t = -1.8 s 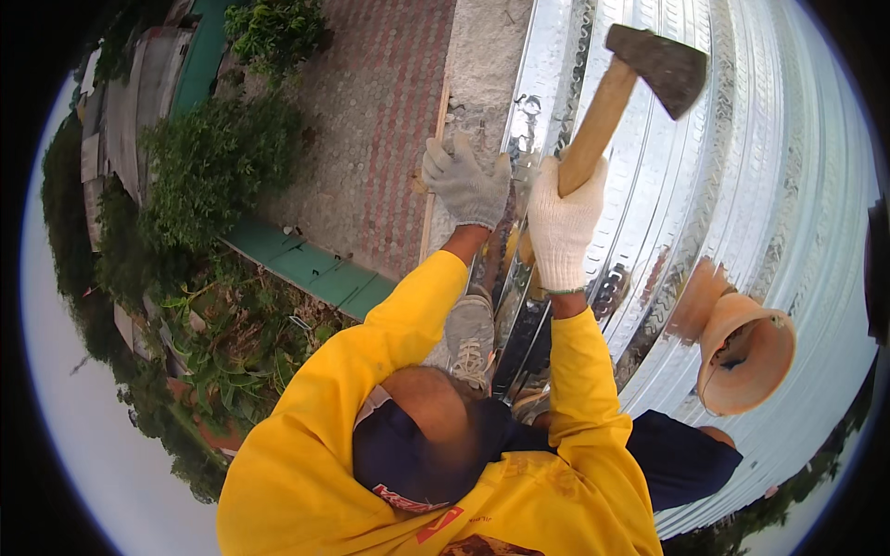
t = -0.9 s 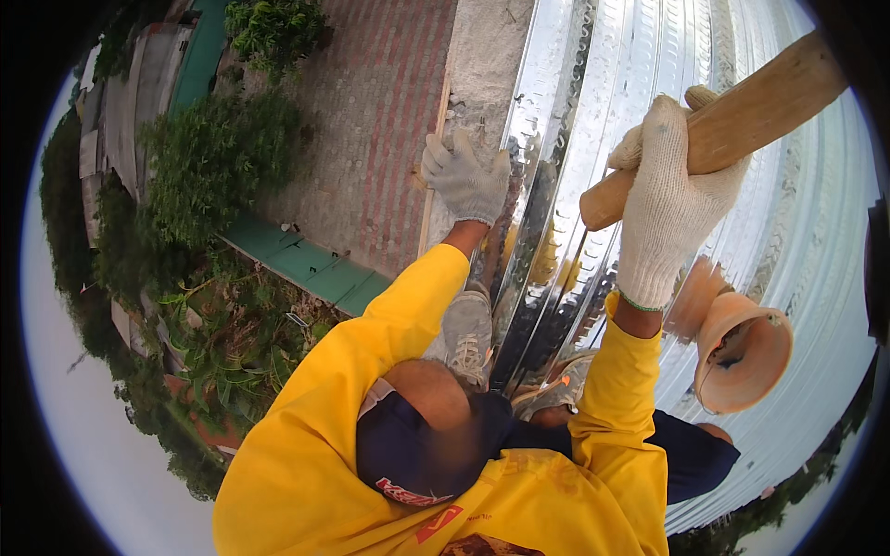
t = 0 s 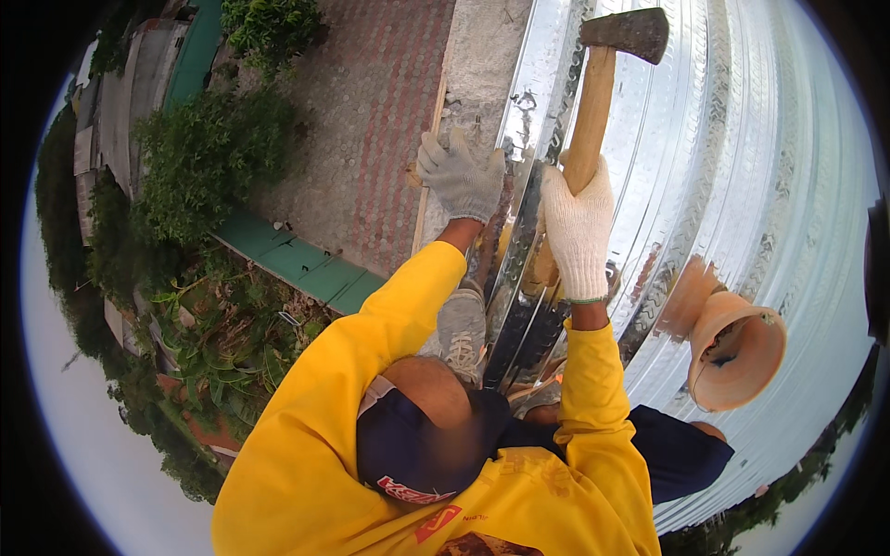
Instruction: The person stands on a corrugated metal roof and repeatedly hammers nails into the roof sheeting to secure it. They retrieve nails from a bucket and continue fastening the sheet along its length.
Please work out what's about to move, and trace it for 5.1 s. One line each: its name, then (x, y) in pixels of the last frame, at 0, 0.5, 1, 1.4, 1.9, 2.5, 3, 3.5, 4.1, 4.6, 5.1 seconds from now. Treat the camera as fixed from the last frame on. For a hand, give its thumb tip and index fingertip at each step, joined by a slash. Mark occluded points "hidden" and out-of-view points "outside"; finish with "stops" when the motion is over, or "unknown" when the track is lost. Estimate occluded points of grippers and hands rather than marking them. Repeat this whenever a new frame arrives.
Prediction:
wooden-handled hatchet: (594, 108) (565, 131) (551, 136) (530, 160) (521, 160) (553, 148) (540, 157) (537, 158) (564, 112) (695, 228) (784, 484)
left hand: (498, 155)/(453, 128) (498, 154)/(455, 129) (498, 153)/(455, 127) (496, 153)/(451, 128) (496, 153)/(453, 130) (498, 155)/(454, 130) (497, 155)/(455, 129) (498, 154)/(455, 130) (497, 154)/(455, 127) (494, 149)/(458, 124) (600, 241)/(591, 200)
right hand: (552, 172)/(569, 158) (531, 190)/(542, 183) (524, 189)/(535, 182) (504, 199)/(512, 196) (509, 193)/(519, 190) (513, 193)/(521, 190) (508, 202)/(516, 198) (514, 208)/(523, 201) (522, 194)/(533, 186) (602, 303)/(617, 274) (777, 476)/(791, 457)

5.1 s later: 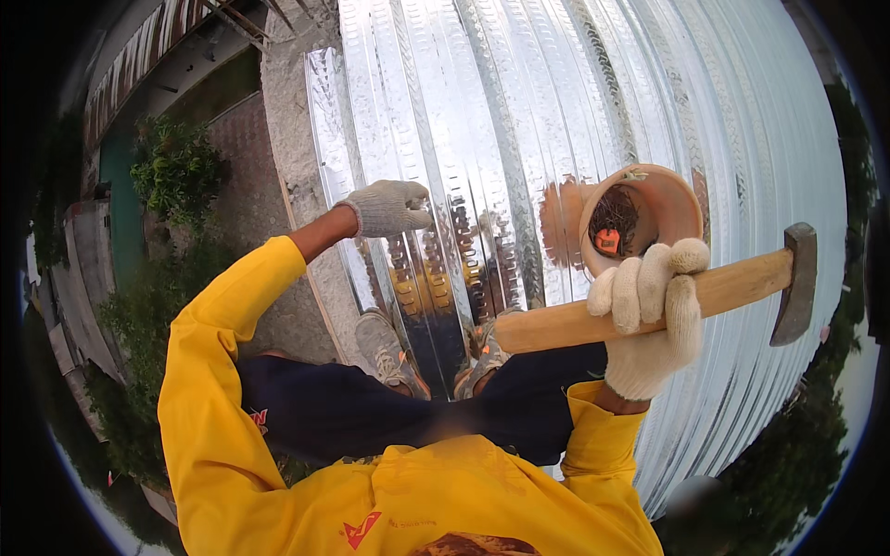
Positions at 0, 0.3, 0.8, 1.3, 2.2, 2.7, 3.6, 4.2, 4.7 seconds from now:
wooden-handled hatchet: (716, 289) (660, 289) (575, 283) (692, 415) (700, 483) (731, 499) outside outside outside
orange plastic bucket: (641, 222) (640, 227) (642, 227) (500, 335) outside outside outside (563, 524) (615, 477)
left hand: (427, 220)/(418, 197) (606, 254)/(577, 234) (573, 295)/(570, 283) (516, 422)/(506, 398) outside outside outside (543, 543)/(535, 523) (581, 498)/(584, 474)
right hand: (697, 288)/(684, 253) (684, 261)/(677, 217) (567, 382)/(536, 346) (688, 403)/(673, 394) (714, 499)/(715, 494) (723, 518)/(725, 516) outside outside outside

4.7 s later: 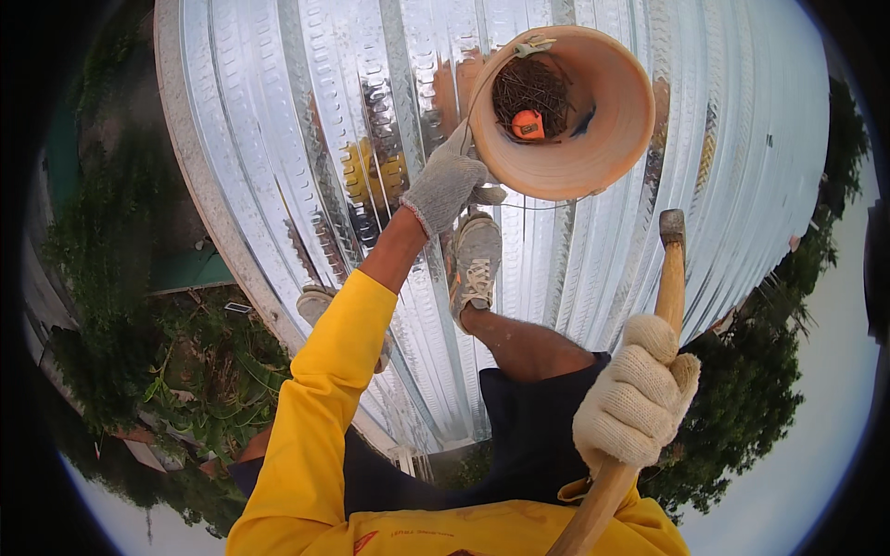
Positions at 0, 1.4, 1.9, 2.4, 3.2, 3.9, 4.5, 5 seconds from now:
wooden-handled hatchet: (665, 327) (719, 300) (718, 305) (720, 309) (714, 321) (685, 344) (616, 404) (283, 247)
steel nail: hidden hidden (582, 117) (586, 121) (313, 105) (160, 149) hidden hidden
left hand: (487, 174)/(486, 120) (517, 87)/(520, 84) (585, 98)/(583, 104) (589, 110)/(594, 109) (577, 143)/(573, 138) (172, 154)/(168, 152) (245, 137)/(245, 134) (275, 140)/(276, 136)
right hand: (687, 346)/(681, 345) (740, 368)/(730, 368) (734, 380)/(727, 371) (729, 379)/(720, 369) (715, 341)/(712, 379) (710, 367)/(698, 390) (671, 420)/(645, 437) (408, 318)/(415, 398)

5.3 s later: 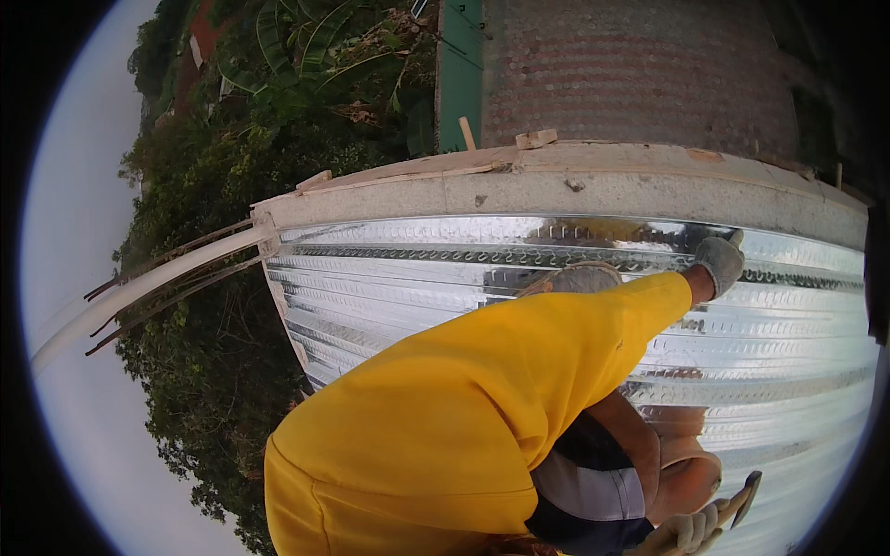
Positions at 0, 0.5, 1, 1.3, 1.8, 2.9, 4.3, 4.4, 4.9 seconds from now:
wooden-handled hatchet: (729, 510) (657, 454) (679, 398) (720, 351) (705, 320) (727, 285) (749, 357) (773, 346) (738, 303)
left hand: (725, 267)/(723, 260) (733, 206)/(733, 206) (754, 230)/(752, 229) (760, 214)/(759, 214) (752, 213)/(751, 211) (735, 226)/(740, 229) (729, 223)/(736, 226) (732, 227)/(738, 229) (745, 147)/(747, 147)
right hand: (732, 523)/(730, 524) (647, 463)/(649, 439) (674, 399)/(675, 379) (712, 347)/(712, 336) (700, 314)/(699, 306) (711, 277)/(715, 285) (789, 344)/(788, 344) (781, 329)/(776, 328) (731, 287)/(726, 287)

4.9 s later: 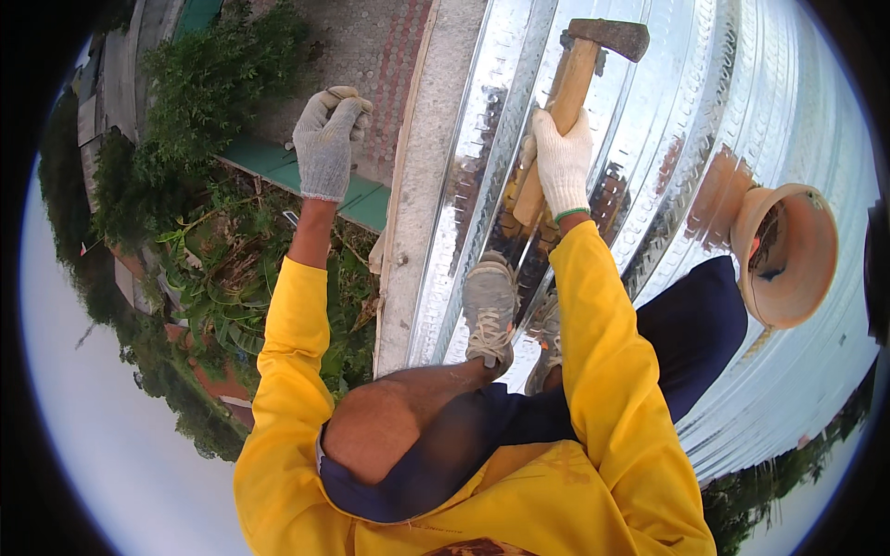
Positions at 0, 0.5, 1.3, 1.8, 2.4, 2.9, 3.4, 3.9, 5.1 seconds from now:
wooden-handled hatchet: (569, 100) (566, 96) (572, 104) (548, 164) (563, 162) (560, 158) (500, 137) (524, 126) (514, 144)
steel nail: hidden hidden hidden hidden (471, 75) (479, 80) (486, 83) (489, 84) hidden
left hand: (352, 98)/(355, 92) (355, 113)/(354, 107) (476, 162)/(479, 152) (470, 171)/(478, 162) (468, 84)/(472, 81) (480, 81)/(485, 77) (481, 87)/(487, 81) stops
right hand: (538, 112)/(546, 113) (536, 109)/(544, 109) (550, 116)/(551, 120) (528, 187)/(539, 183) (535, 181)/(543, 177) (528, 180)/(542, 174) (481, 167)/(500, 169) (490, 160)/(513, 159) (482, 176)/(499, 173)

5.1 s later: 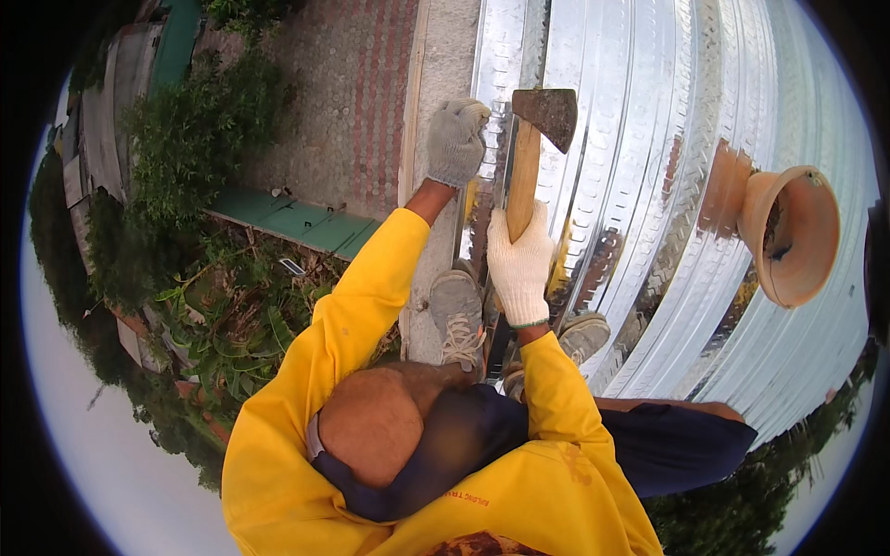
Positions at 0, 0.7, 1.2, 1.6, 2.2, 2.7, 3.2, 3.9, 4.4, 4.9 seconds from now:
wooden-handled hatchet: (524, 174) (519, 179) (536, 166) (494, 176) (524, 166) (545, 165) (576, 171) (491, 186) (473, 179) (519, 210)
left hand: (478, 120)/(486, 111) (483, 137)/(476, 111) (470, 189)/(413, 163) (466, 191)/(415, 164) (468, 189)/(417, 162) stops
right hand: (498, 212)/(512, 206) (496, 213)/(518, 204) (504, 207)/(526, 197) (474, 216)/(490, 209) (489, 213)/(507, 206) (496, 217)/(511, 207) (506, 218)/(520, 213) (476, 216)/(485, 211) (464, 213)/(477, 204) (484, 246)/(485, 244)

